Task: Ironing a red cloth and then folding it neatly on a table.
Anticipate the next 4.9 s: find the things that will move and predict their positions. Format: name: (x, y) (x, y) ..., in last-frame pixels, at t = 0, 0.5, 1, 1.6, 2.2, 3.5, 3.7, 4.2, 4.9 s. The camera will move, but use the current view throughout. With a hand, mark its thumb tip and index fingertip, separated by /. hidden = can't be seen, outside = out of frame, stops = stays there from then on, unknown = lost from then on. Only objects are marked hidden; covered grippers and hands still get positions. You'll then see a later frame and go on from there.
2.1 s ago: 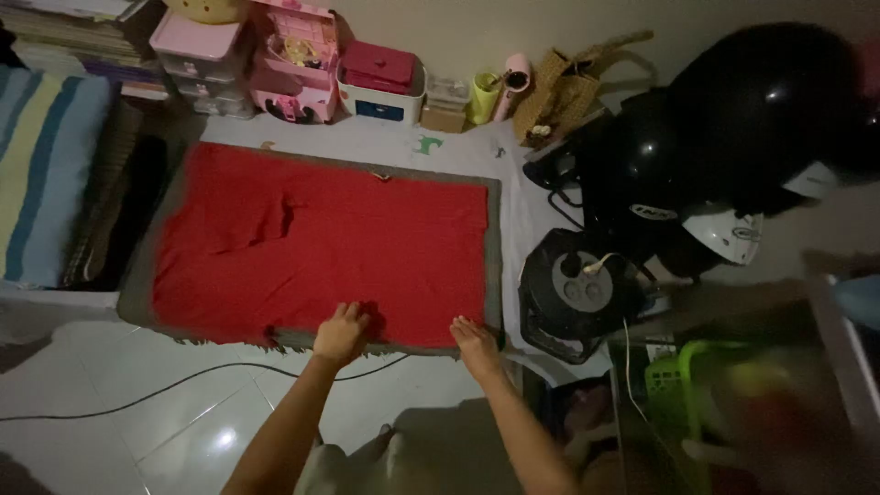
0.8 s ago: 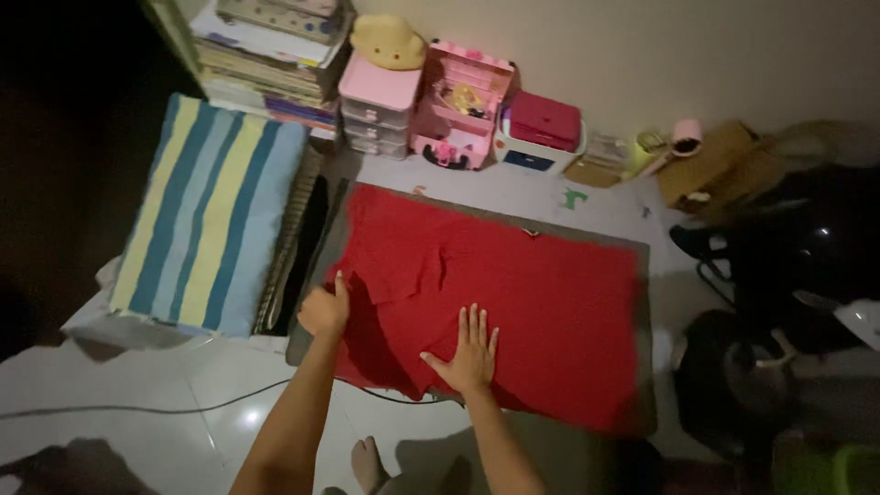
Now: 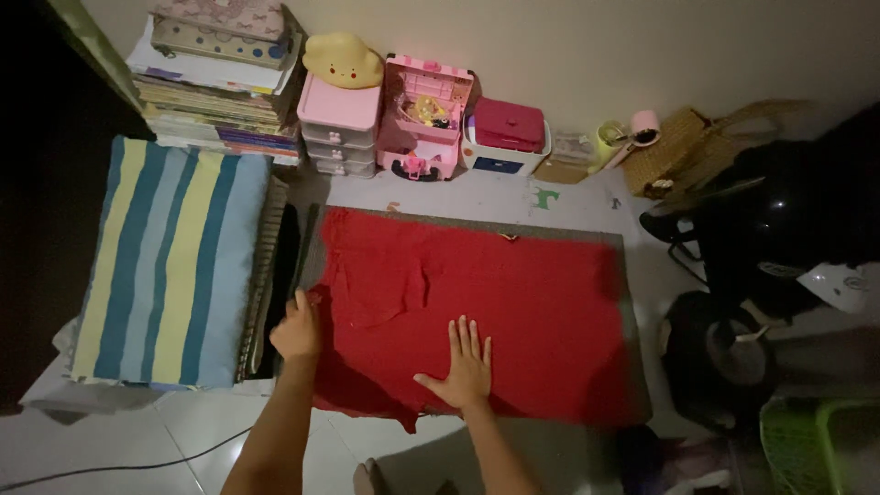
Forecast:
left hand: (314, 298)/(296, 287) (323, 293)/(308, 280) (321, 272)/(321, 251) (307, 294)/(289, 307) (308, 304)/(297, 289) (474, 414)/(457, 390) (458, 380)/(445, 368) (369, 266)/(353, 255) (343, 209)/(343, 200)
right hand: (413, 379)/(455, 319) (383, 334)/(415, 298) (373, 340)/(444, 302) (372, 333)/(424, 298) (371, 339)/(421, 301) (567, 395)/(606, 370) (536, 385)/(568, 352) (437, 292)/(457, 263) (435, 274)/(458, 252)

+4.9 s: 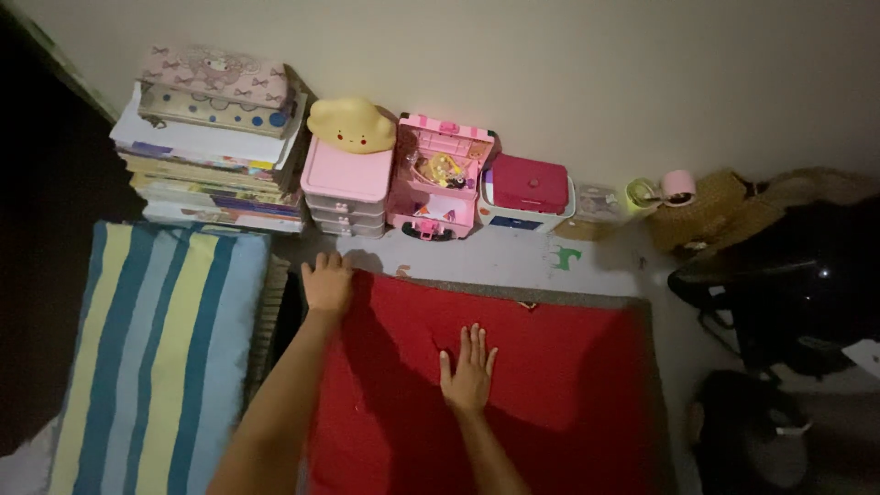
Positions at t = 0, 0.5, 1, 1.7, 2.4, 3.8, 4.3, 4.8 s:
red cloth shirt: (481, 392) (482, 394) (469, 395) (496, 407) stops
black and silver corded iron: (707, 285) (707, 285) (707, 285) (707, 285) (707, 285) (555, 444) (537, 414) (542, 408)
left hand: (343, 273)/(344, 262) (439, 313)/(442, 289) (507, 312)/(505, 298) (569, 347)/(570, 323) (580, 366)/(573, 324) (428, 406)/(413, 389) (447, 444)/(435, 424) (613, 406)/(608, 392)
right hand: (443, 349)/(468, 323) (490, 342)/(502, 328) (624, 330)/(627, 307) (590, 356)/(612, 325) (617, 349)/(639, 320) (550, 452)/(555, 422) (529, 418)/(550, 396) (736, 406)/(745, 404)

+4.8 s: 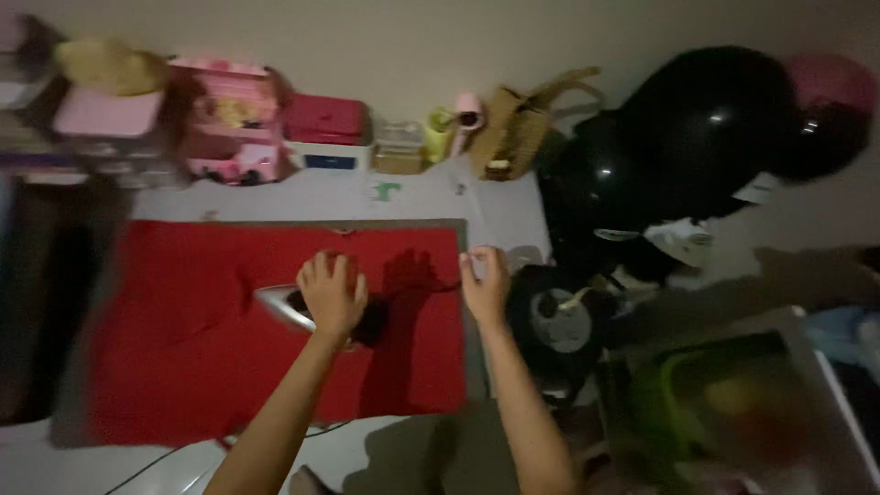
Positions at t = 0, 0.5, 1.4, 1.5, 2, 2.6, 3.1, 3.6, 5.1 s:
red cloth shirt: (282, 327) (282, 327) (282, 327) (282, 327) (282, 327) (282, 327) (282, 327) (282, 327) (308, 326)
black and silver corded iron: (319, 313) (319, 313) (319, 313) (319, 313) (319, 313) (319, 313) (319, 313) (311, 312) (265, 387)
left hand: (357, 273)/(345, 257) (482, 284)/(470, 281) (530, 238)/(522, 240) (532, 237)/(526, 239) (531, 228)/(523, 230) (475, 249)/(460, 258) (412, 282)/(404, 287) (281, 410)/(279, 424) (202, 439)/(207, 447)
right hand: (463, 254)/(473, 252) (545, 263)/(544, 265) (544, 234)/(540, 243) (545, 229)/(541, 239) (578, 230)/(579, 234) (501, 188)/(494, 186) (409, 234)/(411, 227) (285, 303)/(298, 287) (240, 403)/(255, 373)

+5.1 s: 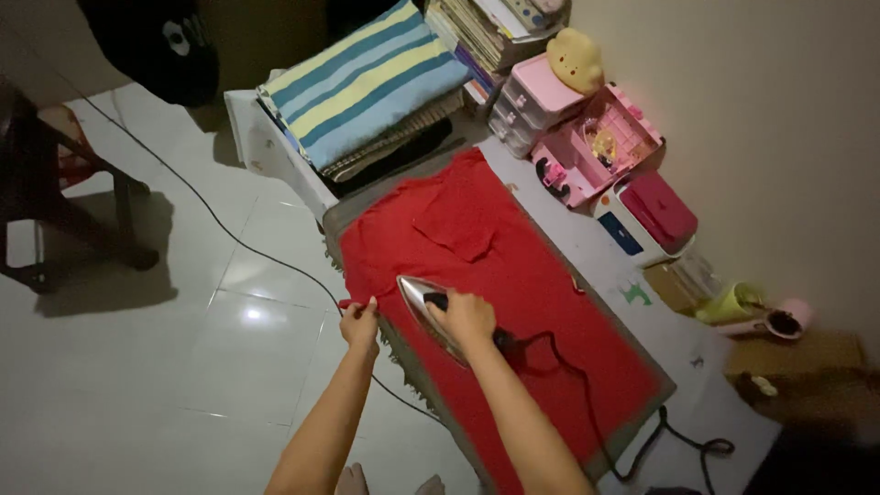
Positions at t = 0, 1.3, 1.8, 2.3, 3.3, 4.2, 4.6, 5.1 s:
red cloth shirt: (488, 313) (499, 304) (500, 306) (486, 303) (473, 292) (472, 275) stops
black and silver corded iron: (444, 318) (453, 303) (455, 305) (442, 295) (410, 274) (398, 224) (397, 219) (396, 216)
left hand: (373, 296)/(368, 304) (384, 261)/(376, 263) (382, 262)/(373, 261) (376, 245)/(362, 231) (369, 189)/(367, 185) (391, 161)/(374, 175) (391, 166)/(394, 163) (392, 171)/(391, 166)
right hand: (427, 308)/(450, 302) (447, 310)/(465, 298) (456, 278)/(470, 285) (438, 284)/(463, 277) (402, 262)/(428, 269) (390, 212)/(412, 220) (387, 207)/(408, 217) (389, 203)/(412, 214)

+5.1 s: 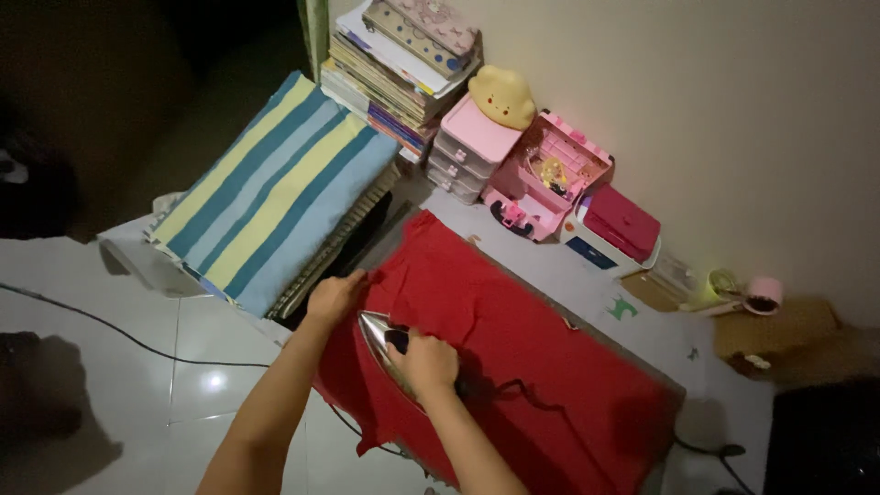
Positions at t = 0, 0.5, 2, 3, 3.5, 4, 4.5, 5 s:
red cloth shirt: (488, 364) (501, 373) (507, 371) (506, 367) (505, 364) stops
black and silver corded iron: (400, 355) (400, 339) (393, 328) (388, 327) (384, 332) stops
left hand: (366, 283)/(362, 275) (351, 315)/(335, 316) (340, 333)/(337, 344) (342, 334)/(336, 341) (344, 334)/(337, 340) (339, 337)/(333, 348) (340, 333)/(335, 342) (340, 331)/(334, 340)
right hand: (388, 346)/(416, 344) (388, 325)/(415, 324) (378, 316)/(405, 314) (371, 315)/(398, 312) (364, 320)/(394, 315) (358, 321)/(386, 313) stops

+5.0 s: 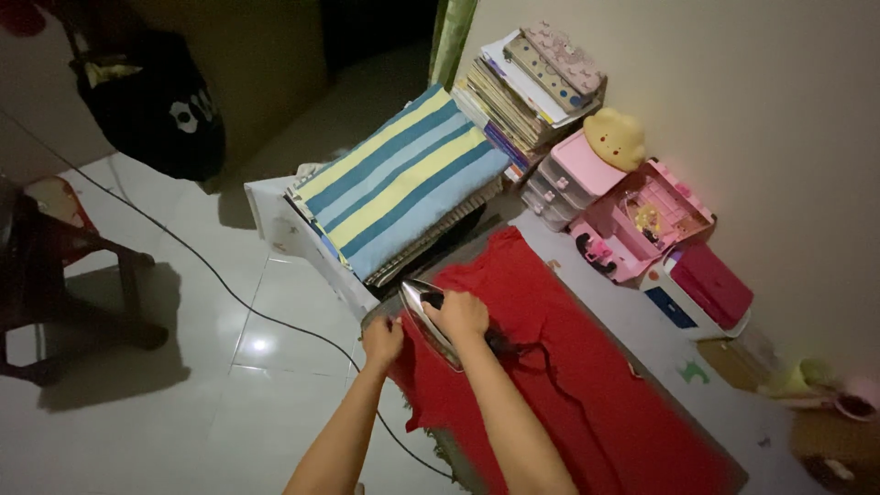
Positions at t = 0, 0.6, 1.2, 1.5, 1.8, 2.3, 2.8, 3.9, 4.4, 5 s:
red cloth shirt: (550, 382) (547, 387) (546, 384) (547, 393) (544, 400) (554, 416) (551, 426) (582, 456) (572, 426) (584, 450)
black and silver corded iron: (437, 322) (449, 356) (460, 328) (455, 346) (489, 416) (504, 394) (597, 483) outside outside (639, 481)
left hand: (401, 314)/(393, 321) (392, 312)/(387, 318) (389, 315)/(385, 324) (391, 317)/(384, 324) (393, 322)/(385, 323) (431, 389)/(423, 402) (466, 425)/(454, 442) outside outside outside
right hand: (422, 305)/(446, 304) (441, 349)/(464, 340) (451, 309)/(476, 318) (449, 328)/(472, 330) (478, 408)/(501, 406) (500, 377)/(522, 378) (594, 467)/(615, 472) outside outside (644, 476)/(672, 465)

